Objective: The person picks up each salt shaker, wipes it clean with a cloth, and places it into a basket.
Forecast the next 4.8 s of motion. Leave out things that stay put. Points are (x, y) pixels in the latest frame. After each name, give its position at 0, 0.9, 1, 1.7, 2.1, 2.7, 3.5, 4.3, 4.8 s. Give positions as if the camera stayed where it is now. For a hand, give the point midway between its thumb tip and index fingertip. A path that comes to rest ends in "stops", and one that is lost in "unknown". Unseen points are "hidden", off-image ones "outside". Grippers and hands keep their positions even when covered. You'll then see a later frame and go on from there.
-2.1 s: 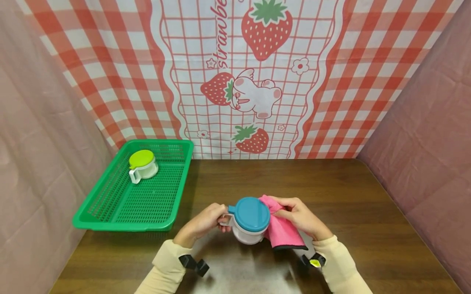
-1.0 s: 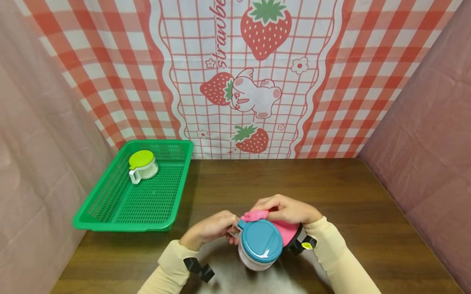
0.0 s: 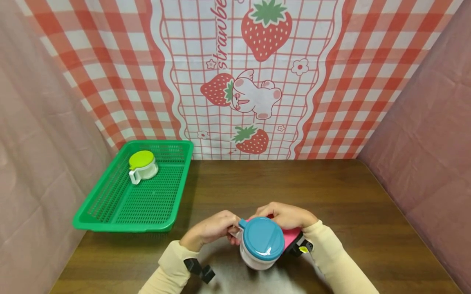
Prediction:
blue-lidded salt shaker: (261, 243) (259, 241) (259, 241) (259, 245) (262, 249) (262, 245) (260, 236) (258, 227) (256, 223)
pink cloth: (288, 234) (284, 232) (284, 231) (285, 232) (284, 233) (286, 234) (284, 228) (284, 223) (284, 221)
left hand: (239, 227) (237, 226) (237, 226) (238, 229) (240, 232) (240, 230) (238, 223) (236, 217) (237, 215)
right hand: (256, 224) (259, 215) (261, 214) (262, 216) (259, 221) (257, 221) (263, 209) (269, 202) (271, 199)

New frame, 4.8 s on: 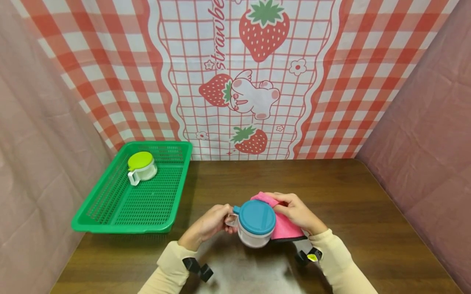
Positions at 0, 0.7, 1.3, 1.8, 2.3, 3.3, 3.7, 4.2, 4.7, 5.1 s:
blue-lidded salt shaker: (255, 223) (254, 206) (250, 197) (248, 192) (247, 189) (249, 182) (245, 181) (244, 182) (243, 181) (240, 179)
pink cloth: (283, 220) (280, 206) (278, 204) (277, 203) (275, 203) (273, 205) (269, 209) (263, 215) (261, 221) (262, 224)
left hand: (236, 215) (233, 201) (229, 196) (228, 194) (230, 193) (239, 192) (240, 191) (242, 191) (241, 190) (238, 189)
right hand: (270, 199) (268, 184) (270, 180) (272, 180) (273, 179) (275, 178) (270, 183) (265, 189) (260, 197) (261, 199)

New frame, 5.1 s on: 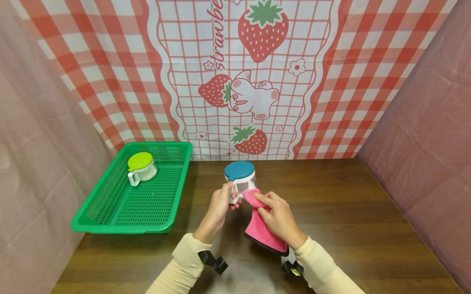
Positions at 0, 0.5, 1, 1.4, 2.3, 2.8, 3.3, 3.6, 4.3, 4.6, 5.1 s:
blue-lidded salt shaker: (240, 179) (238, 179) (237, 182) (239, 185) (241, 191) (241, 193) (243, 195) (243, 196) (246, 199) stops
pink cloth: (262, 224) (266, 222) (268, 221) (271, 218) (276, 216) (280, 215) (282, 213) (283, 210) (281, 200) (278, 203) (279, 206)
left hand: (237, 190) (234, 191) (231, 194) (230, 197) (229, 201) (229, 202) (230, 203) (230, 203) (233, 205) stops
right hand: (260, 199) (264, 197) (264, 195) (265, 194) (270, 192) (273, 190) (275, 188) (276, 187) (271, 186) (267, 192) (269, 195)

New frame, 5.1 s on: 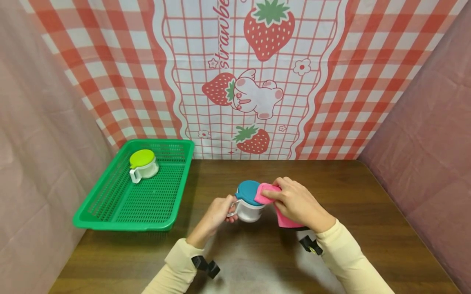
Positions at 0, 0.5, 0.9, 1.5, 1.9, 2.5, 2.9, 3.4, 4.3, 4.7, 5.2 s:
blue-lidded salt shaker: (250, 201) (252, 203) (254, 207) (255, 209) (255, 212) (257, 212) (256, 210) (254, 208) stops
pink cloth: (281, 207) (279, 209) (277, 211) (275, 210) (276, 209) (280, 209) (282, 211) (284, 212) (284, 215) stops
left hand: (239, 205) (241, 207) (243, 210) (246, 214) (246, 215) (245, 215) (241, 212) stops

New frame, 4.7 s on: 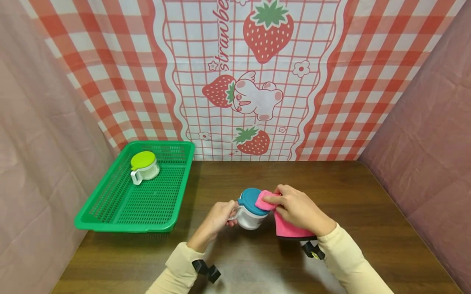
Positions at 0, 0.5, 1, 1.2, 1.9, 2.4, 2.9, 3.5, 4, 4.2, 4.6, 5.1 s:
blue-lidded salt shaker: (253, 208) (252, 209) (254, 209) (253, 209) (253, 211) (252, 213) (253, 214) (252, 207) (251, 206) (249, 204) (246, 203) (246, 201)
pink cloth: (283, 216) (281, 217) (280, 218) (279, 218) (275, 215) (274, 213) (276, 211) (281, 211) (281, 212) (281, 213) (280, 214) (278, 216)
right hand: (273, 201) (270, 203) (268, 203) (267, 203) (262, 202) (260, 201) (265, 198) (271, 195) (272, 195) (272, 196) (271, 196) (268, 199)

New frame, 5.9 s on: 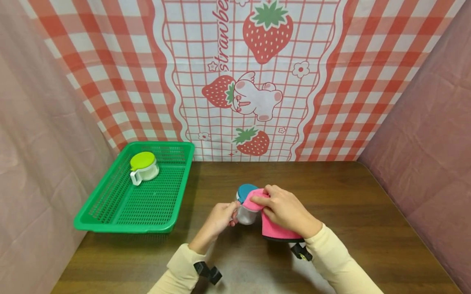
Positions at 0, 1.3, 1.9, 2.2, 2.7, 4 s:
blue-lidded salt shaker: (248, 204) (253, 215) (254, 214) (254, 212) (253, 208) (248, 200)
pink cloth: (272, 217) (274, 213) (277, 212) (279, 212) (281, 213) (274, 213)
right hand: (261, 203) (264, 197) (269, 194) (271, 195) (272, 194) (267, 192)

